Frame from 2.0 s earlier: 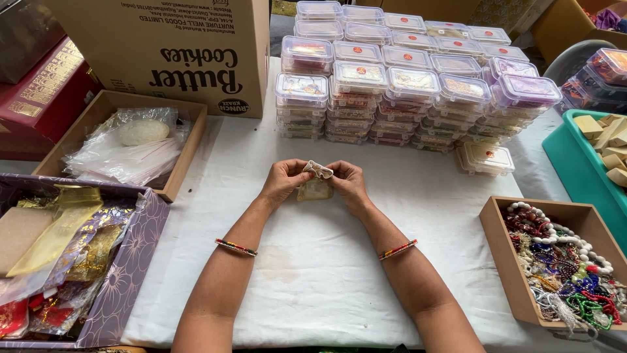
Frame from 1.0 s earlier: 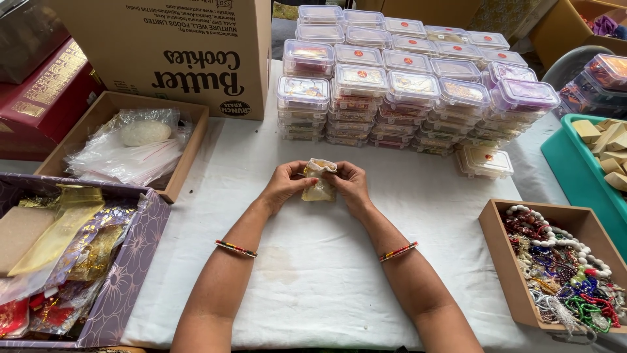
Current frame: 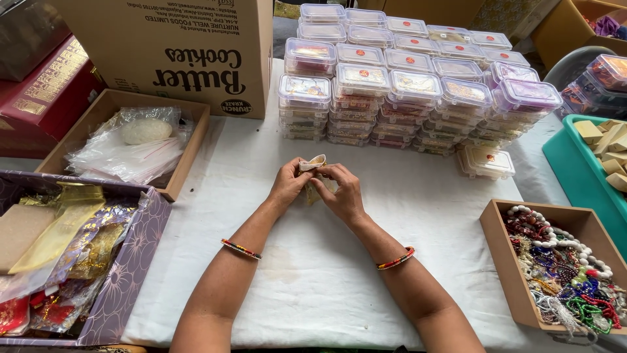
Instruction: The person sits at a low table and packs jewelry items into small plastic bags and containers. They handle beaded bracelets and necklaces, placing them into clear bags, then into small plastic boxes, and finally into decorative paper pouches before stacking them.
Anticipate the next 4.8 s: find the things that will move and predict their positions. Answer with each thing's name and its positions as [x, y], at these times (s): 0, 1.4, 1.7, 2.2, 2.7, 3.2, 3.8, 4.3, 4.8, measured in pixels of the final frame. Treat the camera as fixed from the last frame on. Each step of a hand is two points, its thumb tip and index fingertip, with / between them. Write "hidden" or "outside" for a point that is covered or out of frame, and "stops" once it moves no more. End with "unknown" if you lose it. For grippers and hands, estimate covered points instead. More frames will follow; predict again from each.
small gold fabric pouch: [312, 176] [314, 186] [318, 186] [322, 187] [324, 177] [327, 177] [323, 182] [319, 186] [317, 190]
left hand: [313, 171]/[313, 171] [314, 174]/[312, 171] [309, 179]/[309, 176] [319, 183]/[318, 185] [321, 174]/[319, 174] [323, 175]/[323, 175] [317, 177]/[318, 172] [311, 178]/[316, 174] [307, 184]/[317, 181]
right hand: [314, 179]/[317, 170] [318, 177]/[321, 178] [325, 172]/[328, 173] [329, 176]/[333, 178] [336, 168]/[341, 164] [339, 165]/[342, 151] [329, 173]/[329, 165] [327, 185]/[326, 179] [322, 184]/[322, 182]

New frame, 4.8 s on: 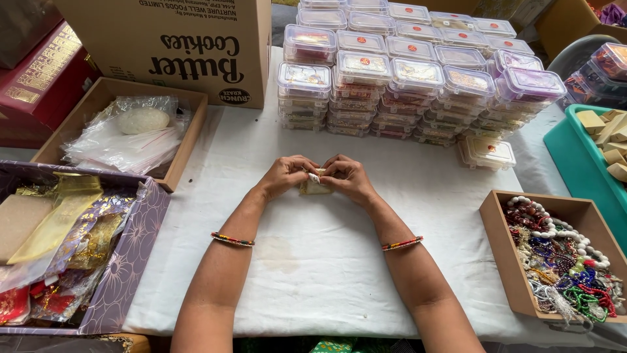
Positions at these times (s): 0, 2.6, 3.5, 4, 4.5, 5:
small gold fabric pouch: [315, 183] [317, 182] [365, 149] [346, 155] [314, 183] [315, 183]
right hand: [321, 178]/[321, 176] [325, 179]/[320, 171] [361, 154]/[368, 145] [350, 159]/[355, 151] [325, 180]/[317, 172] [320, 187]/[319, 179]

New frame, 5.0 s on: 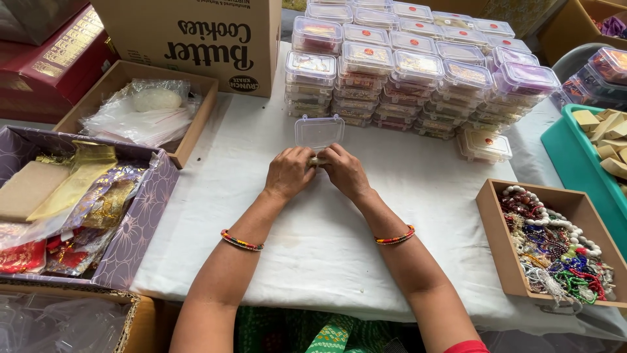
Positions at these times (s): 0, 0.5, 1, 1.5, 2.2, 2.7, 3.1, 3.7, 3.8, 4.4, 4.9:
clear plastic box with hinged lid: [318, 150] [322, 153] [321, 154] [322, 156] [330, 160] [324, 163] [324, 160] stops
left hand: [314, 168]/[311, 158] [312, 170]/[312, 159] [307, 170]/[311, 160] [310, 171]/[312, 171] [313, 174]/[315, 158] [314, 179]/[315, 152] [315, 168]/[313, 146] [313, 163]/[309, 140] [314, 164]/[311, 140] [315, 164]/[317, 140] [315, 163]/[318, 145]
right hand: [320, 164]/[320, 156] [324, 165]/[326, 161] [327, 168]/[322, 162] [328, 171]/[320, 171] [351, 139]/[348, 133] [325, 180]/[330, 161] [327, 170]/[330, 142] [326, 168]/[325, 142] [326, 168]/[326, 140] [326, 167]/[337, 128] [326, 166]/[335, 130]

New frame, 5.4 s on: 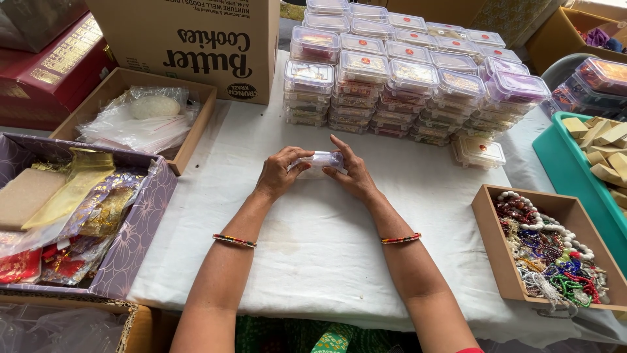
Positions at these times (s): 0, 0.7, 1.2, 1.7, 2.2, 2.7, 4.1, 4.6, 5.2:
clear plastic box with hinged lid: [320, 160] [321, 161] [318, 160] [317, 163] [314, 163] [315, 162] [308, 146] [304, 64] [304, 60]
left hand: [310, 168]/[314, 154] [311, 168]/[313, 152] [310, 167]/[315, 151] [314, 171]/[308, 148] [311, 171]/[307, 143] [311, 170]/[306, 143] [314, 164]/[293, 130] [298, 143]/[272, 117] [301, 148]/[283, 122]
right hand: [322, 171]/[331, 135] [322, 171]/[331, 136] [323, 170]/[328, 142] [322, 174]/[327, 143] [322, 172]/[322, 148] [322, 170]/[327, 140] [318, 157]/[318, 140] [319, 77]/[310, 66] [309, 70]/[307, 63]

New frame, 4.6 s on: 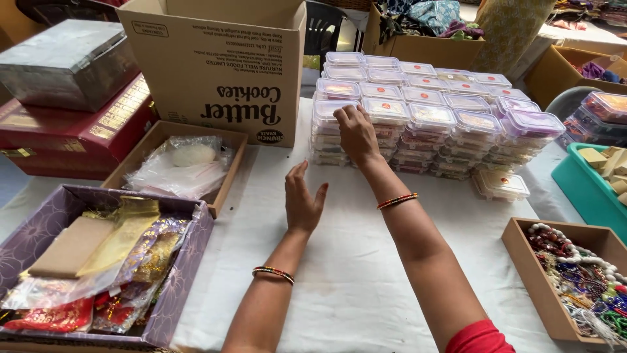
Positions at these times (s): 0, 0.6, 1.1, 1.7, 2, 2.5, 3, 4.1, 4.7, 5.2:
dark bead necklace with red tassel: hidden hidden hidden hidden hidden hidden [586, 262] [359, 218] [345, 194] [341, 186]
left hand: [329, 183]/[304, 161] [330, 188]/[313, 165] [332, 190]/[316, 167] [315, 187]/[300, 169] [315, 188]/[303, 173] [315, 190]/[305, 176] [317, 192]/[310, 179] [326, 189]/[344, 189] [342, 205]/[340, 188] [330, 178]/[326, 184]
right hand: [345, 123]/[337, 113] [335, 116]/[333, 111] [366, 153]/[368, 139] [552, 256]/[561, 239] [577, 258]/[578, 248] [580, 283]/[579, 275] [583, 251]/[582, 243] [362, 176]/[357, 173] [350, 186]/[348, 180] [358, 174]/[361, 174]

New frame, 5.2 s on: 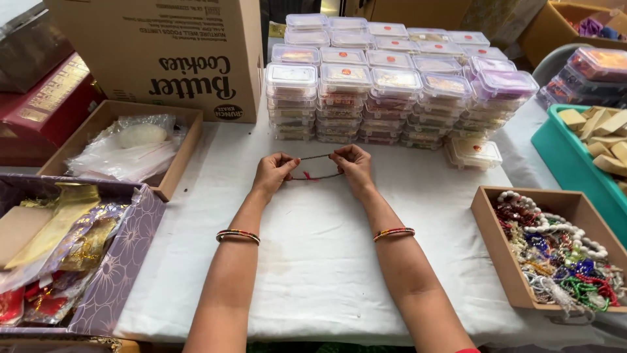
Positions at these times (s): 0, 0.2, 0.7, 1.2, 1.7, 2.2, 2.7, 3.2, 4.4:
dark bead necklace with red tassel: [313, 168] [313, 161] [300, 167] [320, 164] [310, 170] [312, 167] [307, 164] [309, 158] [313, 165]
left hand: [300, 159]/[297, 166] [291, 153]/[293, 151] [296, 157]/[304, 156] [308, 154]/[306, 161] [311, 158]/[318, 161] [304, 150]/[314, 155] [304, 157]/[309, 150] [305, 154]/[313, 154] [312, 168]/[315, 166]
right hand: [332, 153]/[335, 153] [333, 150]/[337, 150] [306, 181]/[308, 173] [333, 149]/[333, 152] [310, 169]/[313, 166] [315, 165]/[315, 171] [309, 172]/[310, 169] [315, 167]/[321, 160] [316, 173]/[315, 145]

